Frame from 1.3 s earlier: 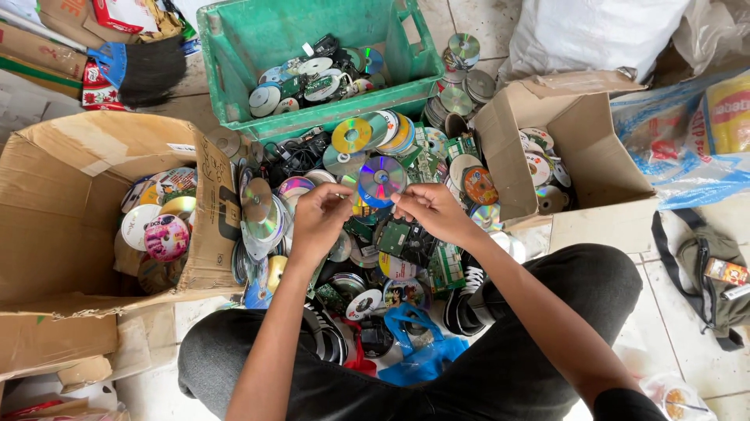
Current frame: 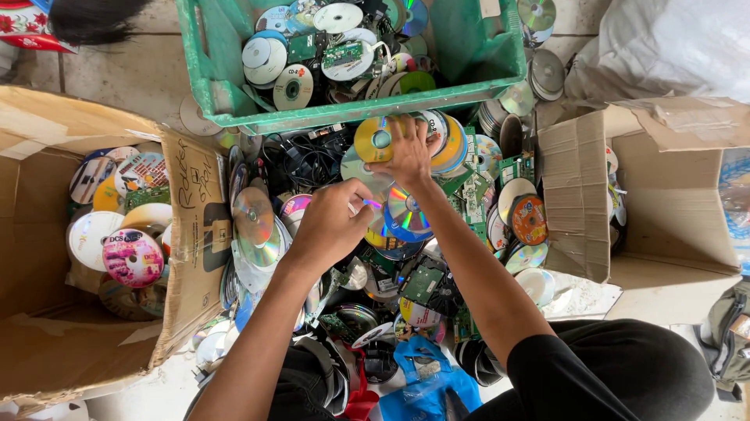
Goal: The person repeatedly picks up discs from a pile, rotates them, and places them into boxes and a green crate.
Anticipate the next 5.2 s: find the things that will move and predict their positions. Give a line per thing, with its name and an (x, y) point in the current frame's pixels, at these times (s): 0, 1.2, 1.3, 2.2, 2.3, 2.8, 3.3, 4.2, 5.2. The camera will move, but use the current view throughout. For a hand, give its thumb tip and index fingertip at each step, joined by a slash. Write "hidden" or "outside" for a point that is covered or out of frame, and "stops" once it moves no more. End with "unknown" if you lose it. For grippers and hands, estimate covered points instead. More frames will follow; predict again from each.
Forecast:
stack of gold Maxell discs: (380, 139) (424, 231) (438, 268) (451, 366) (447, 358) (470, 344) (475, 357) (487, 380) (468, 389)
left hand: (371, 207)/(373, 201) (406, 228)/(374, 181) (424, 261)/(403, 210) (452, 360)/(431, 306) (445, 357)/(418, 304) (475, 414)/(419, 300) (460, 400)/(420, 304) (469, 413)/(417, 293) outside/(417, 318)
right hand: (372, 166)/(388, 122) (420, 287)/(430, 168) (432, 328)/(443, 204) (505, 358)/(505, 325) (495, 358)/(493, 317) (475, 364)/(479, 321) (471, 378)/(505, 293) (486, 417)/(553, 294) (495, 387)/(525, 294)

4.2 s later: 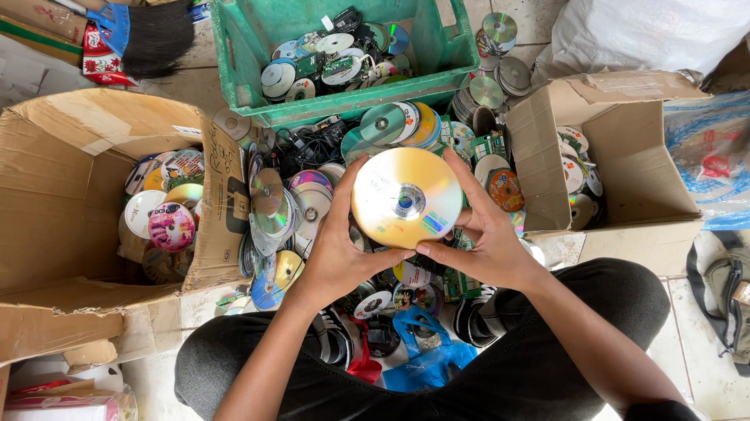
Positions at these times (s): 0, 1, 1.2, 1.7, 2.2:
stack of gold Maxell discs: (407, 199) (395, 207) (388, 202) (397, 200) (404, 195)
left hand: (408, 248)/(359, 149) (403, 264)/(357, 161) (404, 258)/(341, 161) (415, 248)/(348, 169) (421, 244)/(356, 162)
right hand: (422, 254)/(453, 146) (430, 237)/(436, 152) (432, 231)/(437, 157) (418, 214)/(431, 140) (426, 219)/(436, 136)

